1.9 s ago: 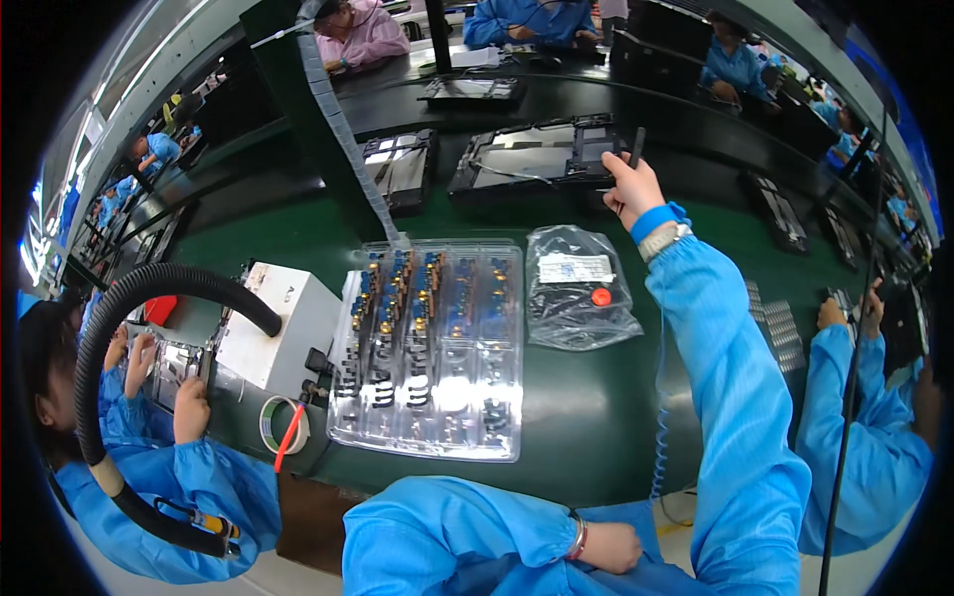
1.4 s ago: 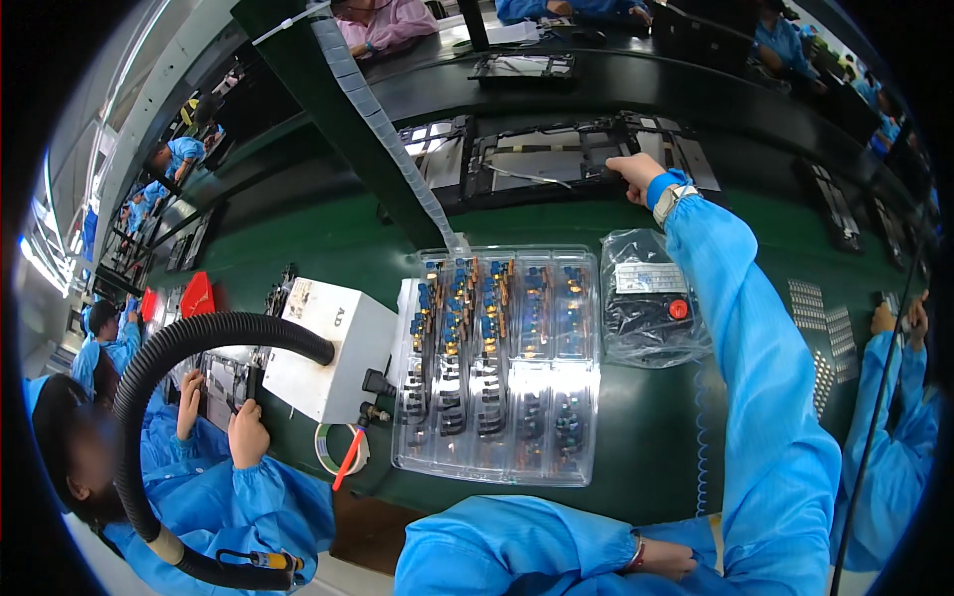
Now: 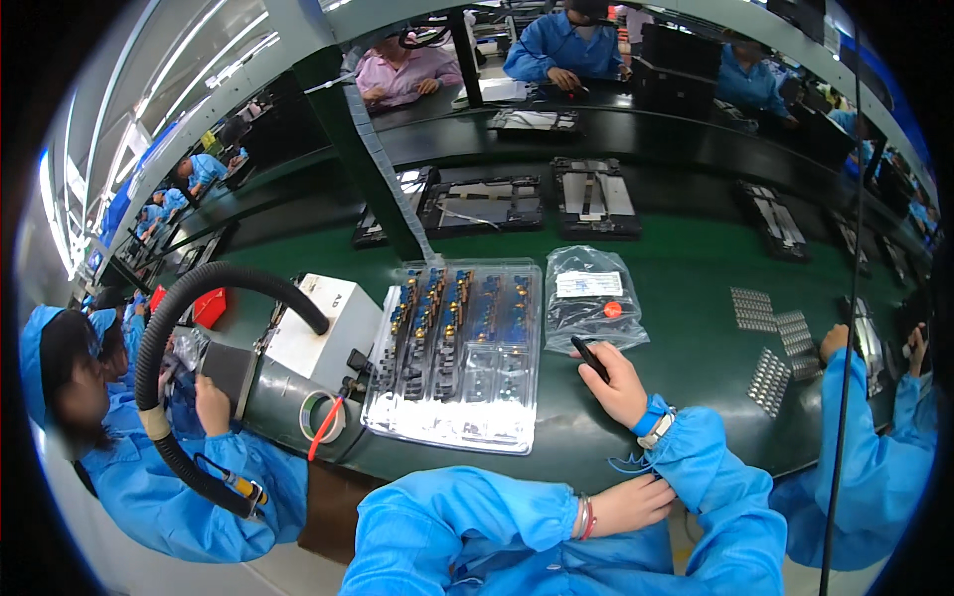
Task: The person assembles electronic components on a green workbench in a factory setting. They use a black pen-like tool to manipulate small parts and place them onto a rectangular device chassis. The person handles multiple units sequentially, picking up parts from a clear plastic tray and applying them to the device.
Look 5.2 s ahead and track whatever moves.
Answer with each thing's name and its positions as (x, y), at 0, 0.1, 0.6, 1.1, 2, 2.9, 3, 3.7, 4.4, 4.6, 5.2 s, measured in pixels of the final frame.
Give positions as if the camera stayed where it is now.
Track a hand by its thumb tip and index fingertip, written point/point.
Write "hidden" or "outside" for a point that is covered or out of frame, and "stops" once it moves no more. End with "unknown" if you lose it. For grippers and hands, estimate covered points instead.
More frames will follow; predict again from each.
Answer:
black tweezers: (590, 359) (583, 363) (570, 387) (568, 393) (568, 393) (569, 394) (569, 394) (570, 395) (561, 393) stops
left hand: (650, 513)/(671, 500) (651, 512)/(669, 502) (652, 527)/(666, 517) (649, 530)/(666, 523) (646, 533)/(663, 524) (646, 532)/(663, 524) (646, 532)/(663, 524) (648, 532)/(663, 524) (643, 528)/(660, 522) stops
right hand: (584, 369)/(581, 349) (583, 374)/(582, 363) (578, 397)/(570, 383) (573, 402)/(571, 389) stops

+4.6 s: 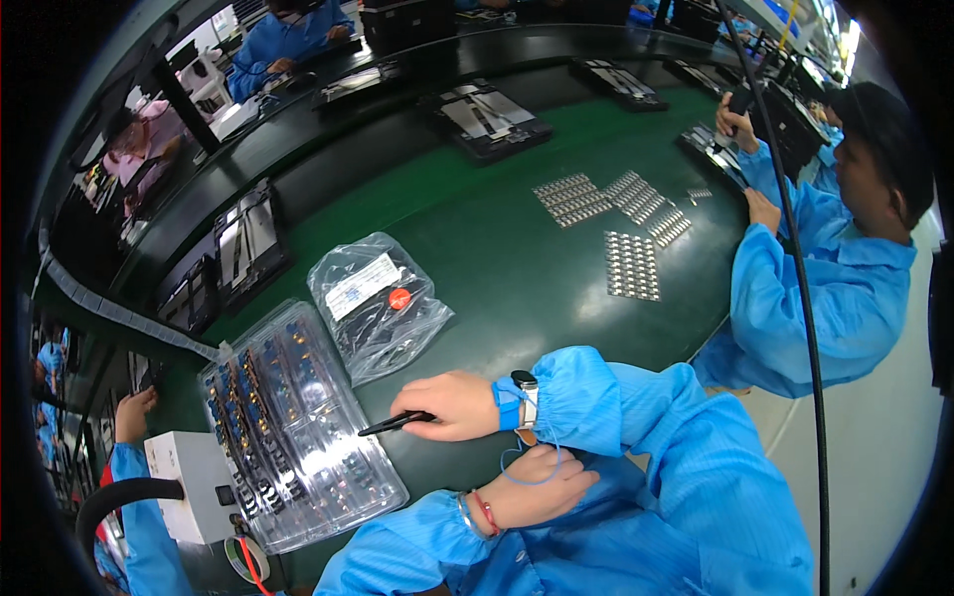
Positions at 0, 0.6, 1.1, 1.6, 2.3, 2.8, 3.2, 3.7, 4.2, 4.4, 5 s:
black tablet chassis with silver panels: (484, 119) (484, 119) (484, 119) (484, 119) (415, 130) (405, 125) (408, 273) (523, 429) (505, 417) (479, 425) (483, 423)
black tweezers: (396, 423) (393, 425) (396, 425) (395, 412) hidden hidden hidden hidden (575, 457) (595, 430) (446, 313)
left hand: (580, 492)/(596, 477) (576, 493)/(593, 478) (578, 493)/(594, 478) (579, 492)/(595, 478) (593, 492)/(607, 482) (595, 480)/(609, 478) (452, 401)/(433, 353) (481, 500)/(454, 434) (499, 507)/(482, 483) (477, 501)/(467, 485) (505, 490)/(483, 495)
right hand: (412, 431)/(401, 417) (409, 432)/(398, 419) (409, 432)/(398, 420) (406, 417)/(396, 400) (448, 132)/(447, 146) (432, 116)/(445, 128) (542, 339)/(533, 304) (612, 351)/(577, 351) (571, 425)/(554, 426) (581, 444)/(567, 455) (434, 335)/(426, 325)

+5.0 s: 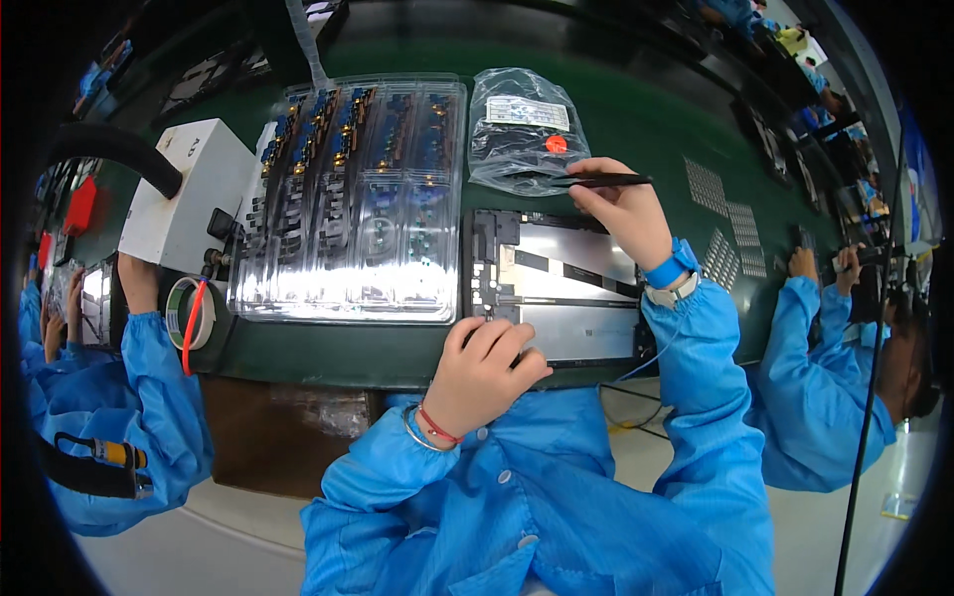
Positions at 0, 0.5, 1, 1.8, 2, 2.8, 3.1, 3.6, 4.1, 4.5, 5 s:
black tweezers: (599, 180) (581, 185) (639, 222) (197, 453) (222, 444) (625, 224) (631, 229) (640, 234) (695, 226) (669, 365) (680, 375)
tiny black plastic part: hidden (532, 176) (584, 202) hidden hidden (567, 225) (578, 223) hidden hidden hidden hidden
left hand: (540, 372)/(524, 363) (538, 380)/(524, 369) (541, 371)/(527, 359) (198, 466)/(196, 461) (206, 452)/(208, 446) (558, 236)/(566, 217) (555, 241)/(577, 215) (548, 244)/(568, 208) (549, 256)/(571, 217) (472, 383)/(456, 349) (361, 221)/(372, 196)
right hand: (576, 190)/(572, 179) (559, 191)/(557, 175) (608, 225)/(604, 202) (184, 468)/(185, 469) (215, 471)/(210, 469) (606, 233)/(599, 221) (609, 238)/(602, 223) (611, 239)/(607, 222) (662, 227)/(655, 217) (650, 369)/(668, 319) (668, 356)/(681, 330)

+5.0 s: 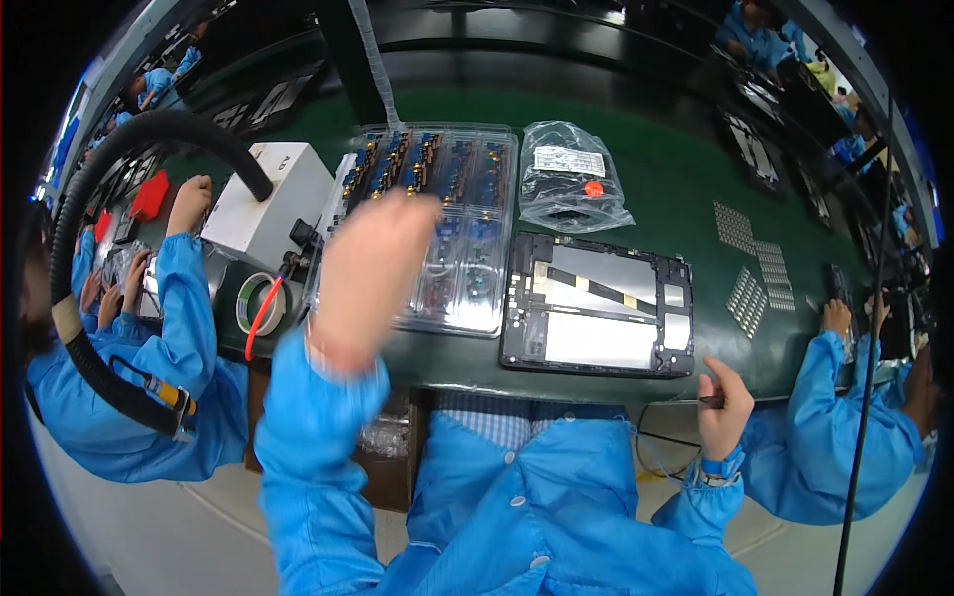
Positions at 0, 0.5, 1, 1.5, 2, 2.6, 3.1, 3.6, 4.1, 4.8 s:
black tweezers: (704, 401) (626, 437) (624, 410) (626, 428) (582, 451) (586, 446) (629, 441) (636, 432) (616, 472) (652, 448)
thin black flex cable with small circuit board: hidden (404, 191) (573, 371) (596, 367) (563, 378) (533, 404) (579, 397) (572, 384) (572, 387) (603, 387)
left hand: (426, 241)/(436, 221) (392, 180)/(396, 170) (542, 443)/(553, 441) (583, 403)/(593, 388) (534, 391)/(549, 385) (331, 427)/(326, 426) (542, 373)/(534, 340) (569, 392)/(565, 368) (553, 388)/(560, 373) (446, 167)/(445, 162)
right hand: (693, 383)/(705, 358) (609, 409)/(606, 395) (572, 418)/(557, 395) (583, 418)/(583, 394) (565, 420)/(565, 397) (551, 425)/(544, 405) (581, 430)/(569, 413) (575, 407)/(585, 374) (564, 409)/(582, 387) (604, 400)/(611, 382)

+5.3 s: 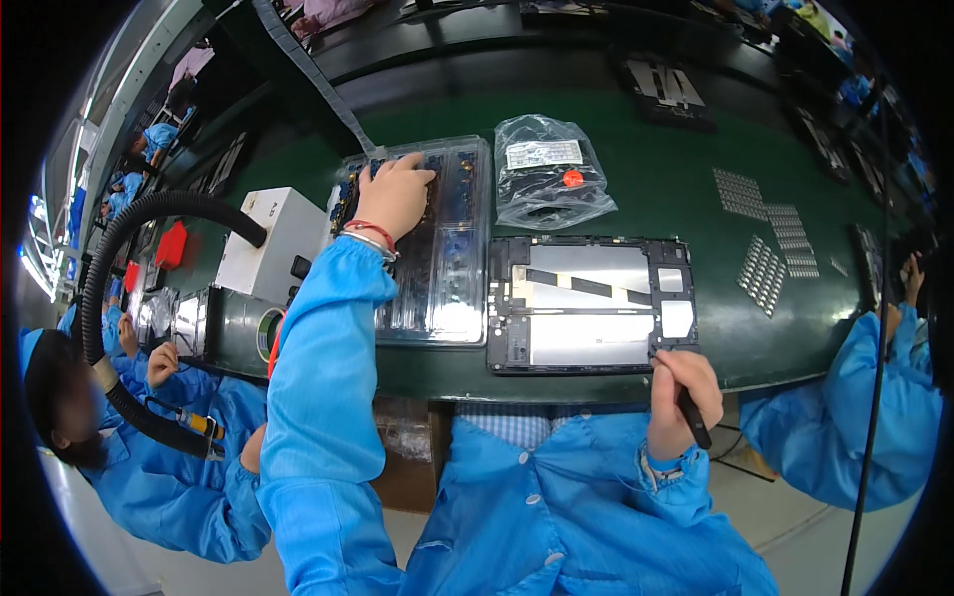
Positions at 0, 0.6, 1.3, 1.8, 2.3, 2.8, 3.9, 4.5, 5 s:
black tweezers: (692, 417) (680, 252) (620, 297) (735, 273) (731, 250) (704, 265) (680, 260) (714, 270) (615, 261)
thin black flex cable with small circuit board: (654, 359) (638, 233) (600, 243) (644, 241) (651, 242) (644, 244) (644, 241) (646, 243) hidden
left hand: (416, 183)/(421, 171) (585, 248)/(591, 230) (585, 254)/(592, 211) (599, 261)/(621, 226) (587, 263)/(604, 237) (587, 273)/(602, 252) (601, 277)/(606, 268) (600, 285)/(603, 268) (583, 427)/(613, 404)
right hand: (659, 366)/(662, 355) (667, 230)/(663, 218) (615, 268)/(615, 249) (691, 270)/(694, 228) (698, 243)/(695, 232) (690, 263)/(689, 238) (684, 266)/(682, 240) (704, 245)/(705, 225) (639, 261)/(613, 232)

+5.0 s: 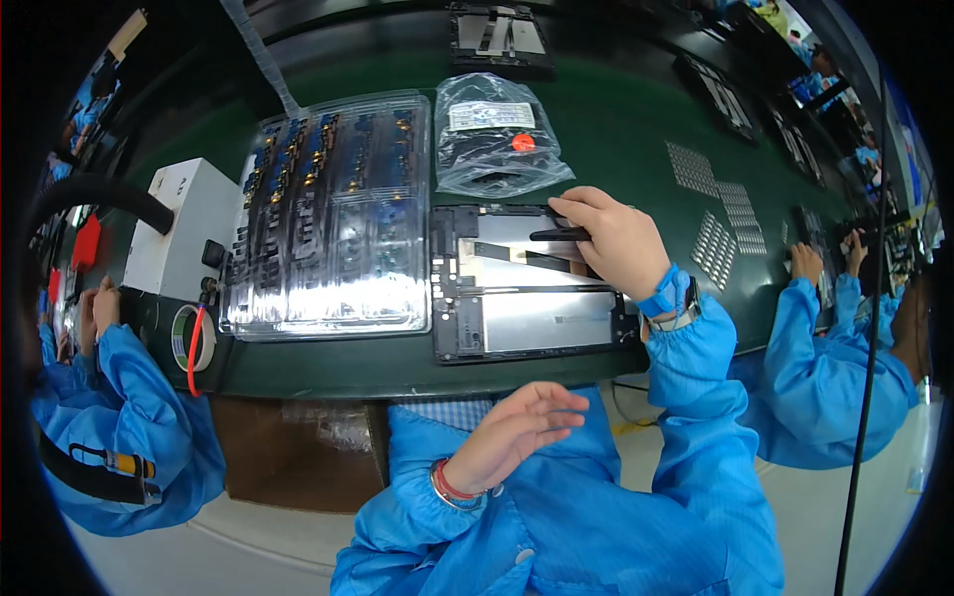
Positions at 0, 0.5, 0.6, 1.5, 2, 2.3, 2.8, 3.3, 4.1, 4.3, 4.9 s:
black tablet chassis with silver panels: (540, 283) (539, 283) (539, 281) (560, 281) (623, 305) (612, 303) (549, 276) (540, 280) (564, 288) (562, 73) (503, 47)
black tweezers: (562, 234) (582, 218) (584, 218) (639, 240) (675, 243) (626, 232) (575, 223) (551, 241) (719, 307) hidden hidden
left hand: (543, 417)/(570, 388) (515, 393)/(542, 357) (512, 395)/(538, 358) (600, 386)/(597, 358) (592, 404)/(654, 372) (592, 398)/(654, 369) (594, 324)/(595, 302) (508, 415)/(519, 389) (445, 414)/(425, 369) (389, 381)/(389, 359) (362, 398)/(341, 394)
right hand: (588, 234)/(560, 204) (591, 225)/(564, 196) (598, 219)/(568, 193) (650, 250)/(627, 209) (634, 249)/(644, 185) (621, 250)/(622, 183) (601, 229)/(563, 200) (573, 240)/(551, 206) (698, 300)/(680, 276) (698, 138)/(683, 138) (578, 49)/(577, 65)

